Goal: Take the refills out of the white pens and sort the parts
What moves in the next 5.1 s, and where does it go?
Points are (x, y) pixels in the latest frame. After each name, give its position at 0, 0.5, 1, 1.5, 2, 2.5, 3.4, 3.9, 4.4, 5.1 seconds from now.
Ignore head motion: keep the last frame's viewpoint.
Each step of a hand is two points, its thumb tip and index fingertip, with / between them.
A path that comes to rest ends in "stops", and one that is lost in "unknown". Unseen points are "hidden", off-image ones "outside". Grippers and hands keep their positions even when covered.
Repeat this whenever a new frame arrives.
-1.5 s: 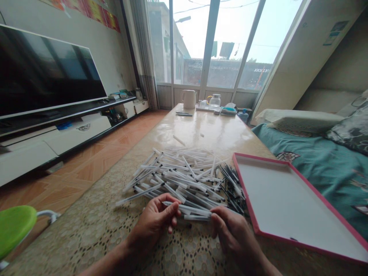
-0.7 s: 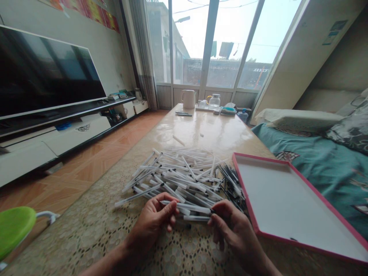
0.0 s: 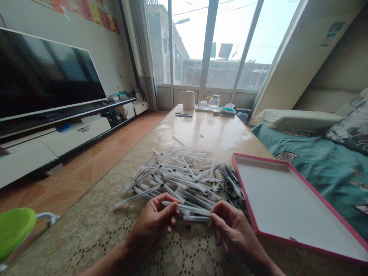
white pen barrel: (186, 207) (171, 189) (179, 187) hidden hidden hidden hidden hidden hidden hidden
white pen barrel: hidden hidden hidden hidden hidden hidden (194, 241) (199, 219) (192, 223) (189, 211)
left hand: (178, 204)/(177, 205) (163, 191)/(161, 189) (172, 189)/(171, 187) (192, 146)/(191, 145) (187, 170)/(192, 171) (195, 209)/(195, 213) (193, 247)/(183, 248) (191, 218)/(192, 232) (189, 216)/(185, 224) (179, 204)/(177, 213)
right hand: (210, 212)/(213, 221) (248, 196)/(253, 202) (236, 198)/(237, 195) (232, 204)/(231, 198) (231, 204)/(229, 200) (220, 217)/(216, 203) (201, 247)/(209, 251) (211, 225)/(210, 230) (207, 225)/(204, 234) (215, 220)/(214, 224)

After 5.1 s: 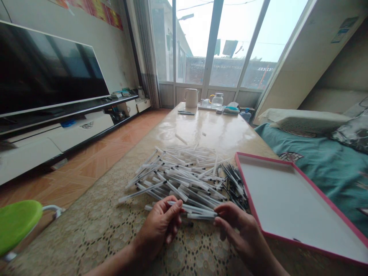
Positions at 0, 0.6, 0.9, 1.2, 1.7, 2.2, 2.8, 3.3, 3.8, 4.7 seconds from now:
white pen barrel: (192, 209) (193, 209) (193, 210) (193, 209) (192, 208) (192, 208) (188, 201) (193, 206) (187, 150) hidden
thin pen refill with black end: hidden hidden hidden hidden hidden hidden (228, 198) (236, 183) hidden hidden
left hand: (182, 201)/(180, 210) (184, 201)/(179, 210) (184, 202)/(179, 211) (184, 202)/(180, 211) (184, 201)/(180, 210) (183, 201)/(179, 211) (179, 198)/(178, 206) (184, 203)/(180, 211) (193, 150)/(192, 152) (190, 172)/(187, 169)
right hand: (218, 218)/(217, 221) (217, 218)/(219, 230) (217, 216)/(220, 233) (218, 214)/(220, 234) (215, 216)/(217, 226) (216, 214)/(217, 228) (247, 194)/(248, 200) (241, 196)/(244, 187) (240, 201)/(240, 191) (225, 210)/(221, 200)

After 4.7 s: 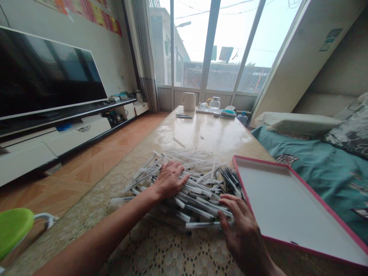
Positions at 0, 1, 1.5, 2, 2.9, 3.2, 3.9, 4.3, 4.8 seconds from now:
pile of white pens: (178, 196) (171, 199) (166, 208) (164, 213) (167, 206) (167, 204) (165, 207) (170, 206) (170, 206)
left hand: (189, 176)/(186, 173) (159, 170)/(160, 163) (153, 180)/(154, 175) (150, 188)/(152, 178) (145, 243)/(159, 205) (144, 250)/(159, 208) (122, 179)/(125, 176) (131, 178)/(132, 177) (179, 214)/(187, 198)
right hand: (224, 214)/(219, 204) (165, 177)/(176, 176) (159, 190)/(171, 181) (158, 198)/(169, 183) (168, 244)/(158, 219) (167, 253)/(164, 214) (180, 177)/(177, 176) (192, 173)/(190, 173) (218, 227)/(216, 228)

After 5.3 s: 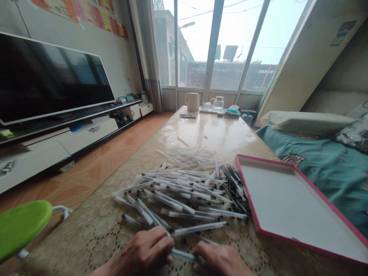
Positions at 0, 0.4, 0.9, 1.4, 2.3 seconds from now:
white pen: (184, 255) (189, 224) (195, 196) (194, 199) (213, 185)
left hand: (169, 252)/(168, 255) (180, 226)/(183, 224) (191, 189)/(190, 191) (190, 190)/(188, 198) (184, 177)/(183, 173)
right hand: (201, 260)/(198, 260) (201, 235)/(201, 239) (199, 201)/(199, 215) (202, 205)/(205, 212) (217, 194)/(216, 199)

